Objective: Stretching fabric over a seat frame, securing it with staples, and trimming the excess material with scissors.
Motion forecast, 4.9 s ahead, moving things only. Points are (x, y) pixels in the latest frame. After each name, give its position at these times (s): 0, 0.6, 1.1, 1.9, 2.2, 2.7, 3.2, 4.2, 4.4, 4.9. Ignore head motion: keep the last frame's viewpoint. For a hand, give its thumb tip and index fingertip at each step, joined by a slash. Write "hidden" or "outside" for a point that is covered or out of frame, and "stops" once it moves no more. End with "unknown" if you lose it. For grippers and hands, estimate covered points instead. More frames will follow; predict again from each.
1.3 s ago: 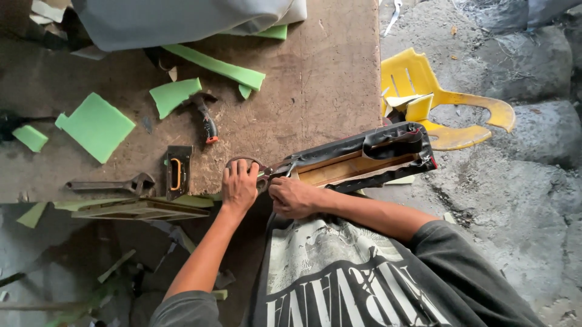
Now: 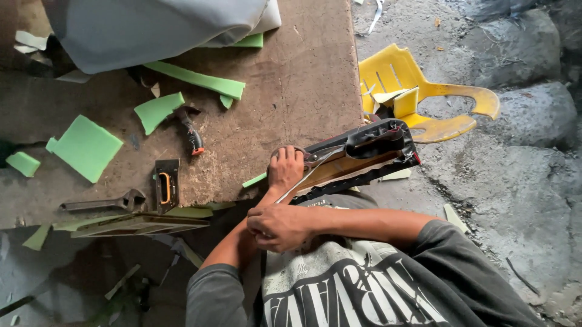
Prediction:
large metal scissors: (307, 158) (357, 133) (280, 163) (279, 160) (274, 159) (277, 140) (278, 140) (347, 186) (350, 191) (363, 195)
wooden seat frame with black vinyl cover: (350, 163) (350, 163) (350, 163) (331, 145) (329, 147) (335, 148) (336, 149) (333, 141) (335, 141) (341, 141)
thin strip of black vinyl: (305, 178) (317, 188) (499, 82) hidden hidden hidden hidden hidden hidden hidden
left hand: (298, 156)/(296, 157) (351, 130)/(348, 129) (283, 182)/(273, 166) (288, 182)/(273, 169) (259, 174)/(262, 155) (258, 135)/(265, 131) (264, 135)/(268, 134) (329, 189)/(336, 180) (330, 200)/(340, 187) (348, 199)/(355, 193)
right hand: (257, 238)/(260, 234) (248, 274)/(251, 266) (461, 97)/(498, 82) (389, 189)/(392, 192) (382, 196)/(395, 180) (382, 199)/(391, 183) (382, 199)/(391, 182) (379, 190)/(379, 185) (381, 189)/(383, 185) (383, 193)/(382, 191)

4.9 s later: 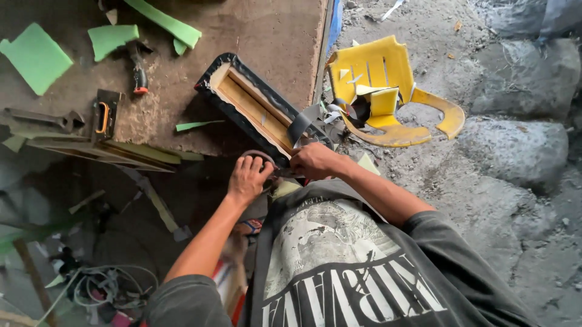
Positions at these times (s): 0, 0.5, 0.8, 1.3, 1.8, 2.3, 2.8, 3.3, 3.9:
large metal scissors: (276, 170) (277, 187) (282, 197) (297, 186) (288, 195) (276, 221) hidden hidden (190, 149)
wooden seat frame with black vinyl cover: (262, 109) (260, 111) (256, 113) (256, 115) (253, 111) (251, 120) (246, 119) (243, 118) (251, 124)
left hand: (259, 170)/(267, 166) (270, 196)/(270, 178) (270, 203)/(272, 193) (286, 198)/(284, 190) (283, 212)/(279, 201) (277, 228)/(268, 216) (264, 220)/(259, 215) (265, 217)/(258, 217) (200, 160)/(194, 163)
right hand: (295, 173)/(295, 171) (289, 180)/(291, 177) (288, 180)/(288, 178) (303, 165)/(310, 160) (302, 174)/(298, 172) (274, 202)/(269, 198) (259, 214)/(255, 208) (238, 229)/(235, 216) (273, 144)/(283, 131)

